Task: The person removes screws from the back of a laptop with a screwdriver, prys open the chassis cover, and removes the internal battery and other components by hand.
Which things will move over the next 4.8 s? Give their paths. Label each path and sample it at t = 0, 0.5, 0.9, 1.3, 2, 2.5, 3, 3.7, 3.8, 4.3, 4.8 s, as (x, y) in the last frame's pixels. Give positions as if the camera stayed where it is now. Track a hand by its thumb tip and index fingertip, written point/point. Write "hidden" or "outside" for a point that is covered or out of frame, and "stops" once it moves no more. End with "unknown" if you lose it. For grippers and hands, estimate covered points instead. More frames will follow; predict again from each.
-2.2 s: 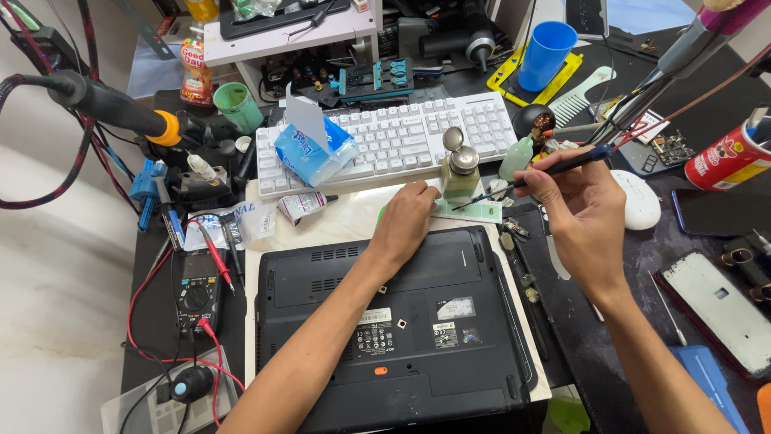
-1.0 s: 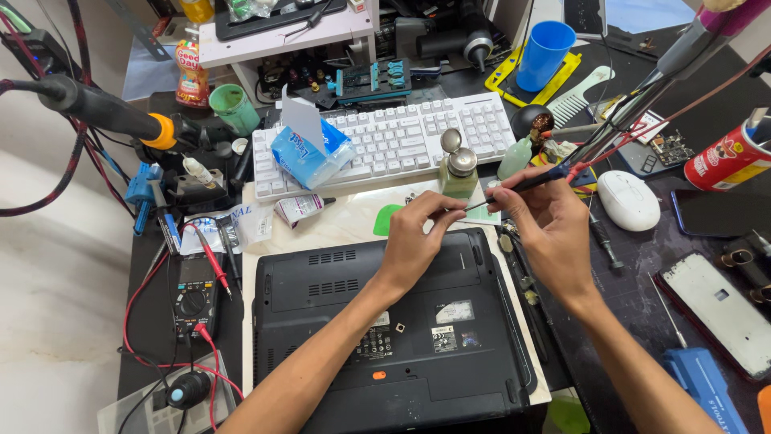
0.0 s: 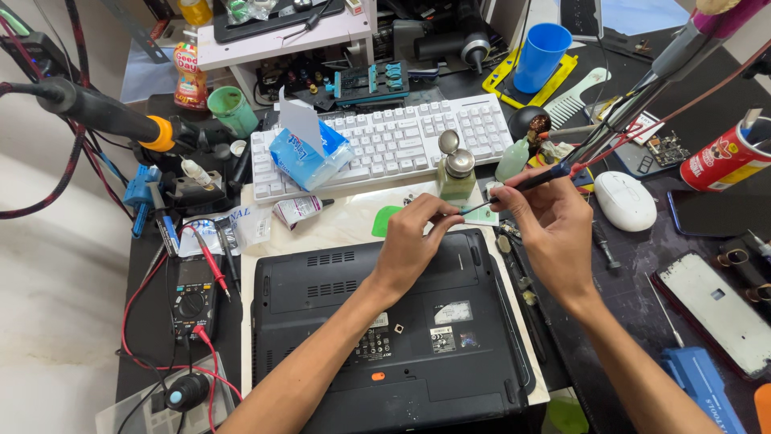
dark blue-handled screwdriver: (516, 189) (514, 190) (516, 189) (516, 188) (535, 178) (532, 179) (534, 178) (540, 181) (539, 187) (458, 246) (437, 289)
left hand: (460, 220)/(454, 213) (458, 218)/(455, 210) (452, 214)/(454, 211) (441, 203)/(442, 204) (421, 200)/(417, 197) (420, 203)/(426, 199) (409, 217)/(425, 208) (420, 220)/(434, 205) (421, 223)/(436, 206) (401, 254)/(421, 238) (368, 378)/(371, 365)
right hand: (503, 192)/(510, 184) (502, 191)/(508, 185) (503, 191)/(511, 183) (514, 185)/(522, 176) (533, 173)/(543, 164) (530, 174)/(544, 162) (535, 172)/(543, 163) (533, 177)/(542, 165) (530, 188)/(546, 164) (460, 248)/(492, 209) (436, 282)/(453, 225)

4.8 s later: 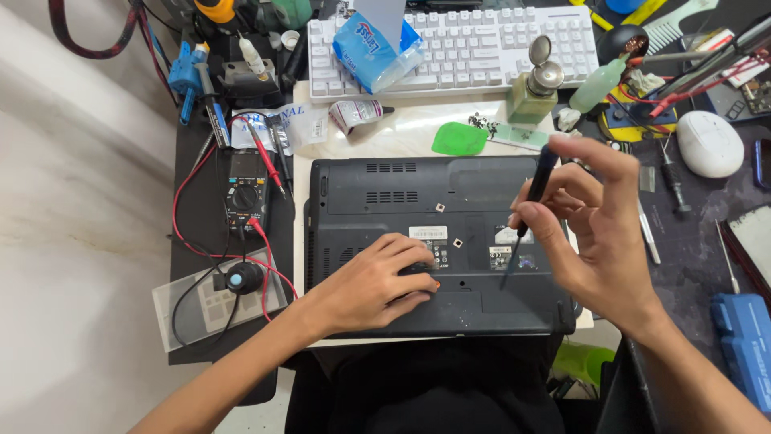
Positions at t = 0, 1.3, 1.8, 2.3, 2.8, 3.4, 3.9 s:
dark blue-handled screwdriver: (528, 215) (507, 274) (613, 242) outside outside outside outside
long black laptop battery: (436, 318) (434, 328) (445, 328) (460, 338) (560, 309) (658, 325) (669, 339)
left hand: (424, 299)/(428, 288) (439, 358)/(416, 300) (432, 353)/(424, 302) (433, 358)/(442, 309) (522, 299)/(565, 287) (602, 310)/(656, 301) (600, 335)/(671, 316)
right hand: (525, 208)/(566, 143) (525, 272)/(540, 258) (618, 247)/(654, 232) outside outside (751, 368)/outside (743, 357)/outside

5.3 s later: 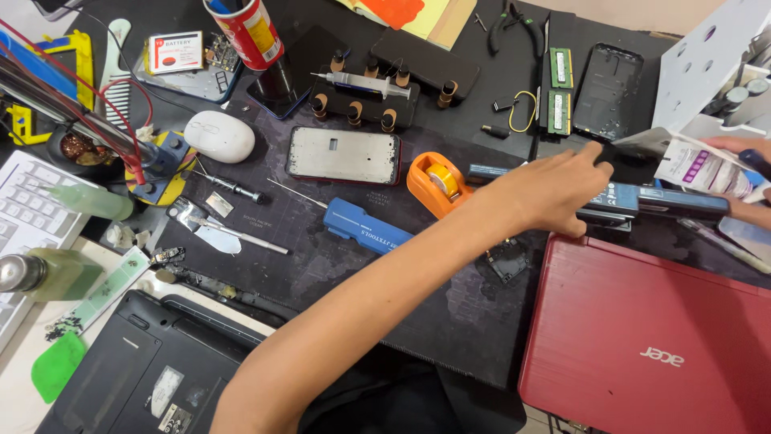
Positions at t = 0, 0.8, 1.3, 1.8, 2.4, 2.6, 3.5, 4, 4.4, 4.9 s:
dark blue-handled screwdriver: (754, 162) (713, 164) hidden hidden outside outside outside outside outside outside
long black laptop battery: (599, 197) (626, 208) (573, 195) hidden hidden hidden hidden hidden hidden hidden
white packet with purple label: (701, 169) (654, 150) hidden hidden hidden hidden hidden hidden hidden hidden
left hand: (575, 228)/(591, 182) (604, 218)/(640, 200) (550, 219)/(556, 205) (255, 350)/(248, 328) (67, 432)/(44, 410) outside/(42, 415) outside/(30, 424) outside outside outside/(21, 427)
right hand: (703, 203)/(695, 148) (661, 191)/(668, 137) unknown

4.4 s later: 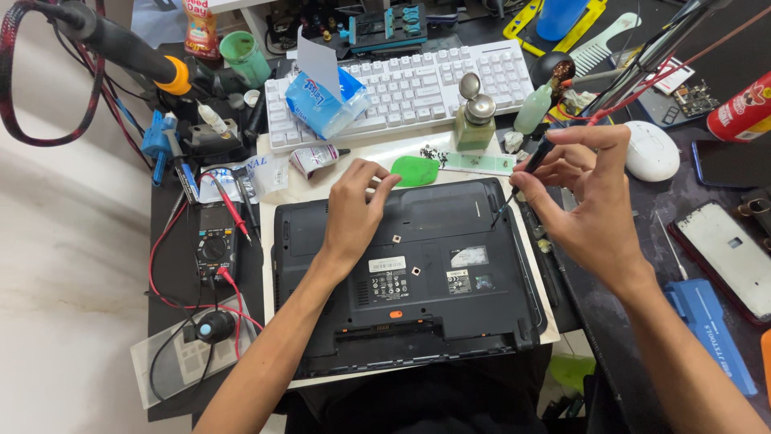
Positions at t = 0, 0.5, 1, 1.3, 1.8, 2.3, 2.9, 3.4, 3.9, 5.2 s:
dark blue-handled screwdriver: (522, 181) (529, 178) (518, 190) (516, 183) (525, 184) (528, 185) (521, 186) (537, 183) (539, 176) (581, 148)
left hand: (394, 181)/(390, 178) (417, 224)/(406, 191) (505, 208)/(525, 185) (516, 195)/(527, 162) (513, 205)/(536, 189) (513, 224)/(527, 213) (516, 242)/(503, 219) (516, 235)/(490, 227) (503, 241)/(496, 223) (511, 197)/(509, 191)
right hand: (520, 177)/(562, 136) (524, 181)/(568, 138) (538, 169)/(540, 148) (537, 171)/(552, 142) (548, 164)/(538, 135) (537, 171)/(530, 145) (531, 185)/(522, 171) (524, 194)/(527, 176) (550, 170)/(546, 147) (604, 126)/(616, 106)

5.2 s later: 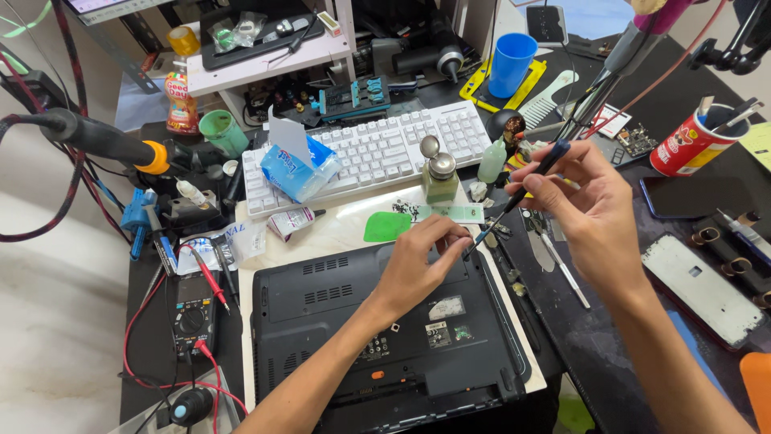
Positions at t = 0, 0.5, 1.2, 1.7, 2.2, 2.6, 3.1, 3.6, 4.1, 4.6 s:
dark blue-handled screwdriver: (516, 199) (512, 200) (497, 212) (496, 219) (493, 220) (491, 222) (495, 215) stops
left hand: (468, 243)/(465, 238) (472, 250)/(472, 239) (467, 248)/(460, 246) (463, 259)/(469, 253) (473, 261)/(468, 256) (467, 260)/(464, 255) (458, 254)/(460, 250) (456, 245)/(457, 243) (458, 245)/(462, 248) (415, 226)/(429, 225)
right hand: (530, 180)/(538, 163) (521, 187)/(526, 171) (510, 197)/(511, 180) (499, 209)/(498, 186) (498, 209)/(503, 193) (496, 210)/(500, 191) (510, 200)/(513, 180) (505, 198)/(513, 181) (502, 205)/(511, 187) (514, 196)/(525, 176)

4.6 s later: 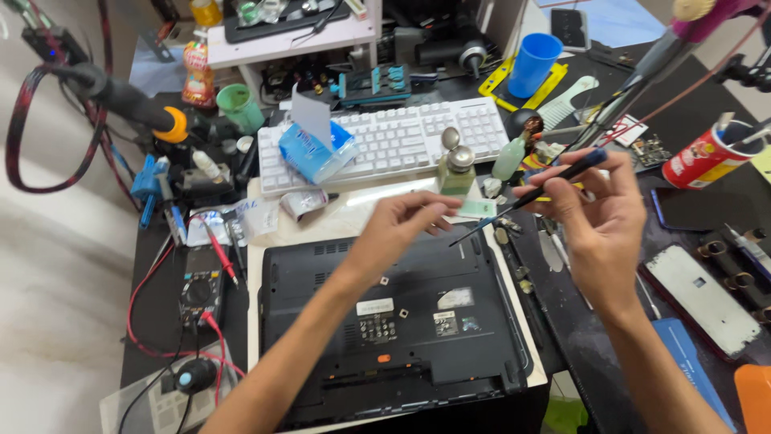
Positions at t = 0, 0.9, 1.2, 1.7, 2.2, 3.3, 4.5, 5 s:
dark blue-handled screwdriver: (528, 198) (313, 244) (304, 259) (285, 260) hidden (307, 240) (293, 236) (298, 236)
left hand: (442, 207)/(455, 208) (287, 232)/(300, 228) (294, 253)/(319, 234) (291, 287)/(317, 257) (260, 300)/(305, 261) (299, 255)/(315, 234) (313, 261)/(318, 221) (316, 261)/(315, 234)
right hand: (553, 182)/(567, 163) (326, 240)/(334, 205) (313, 262)/(313, 226) (287, 278)/(276, 253) (267, 297)/(233, 280) (315, 237)/(318, 200) (275, 252)/(284, 219) (274, 244)/(285, 212)

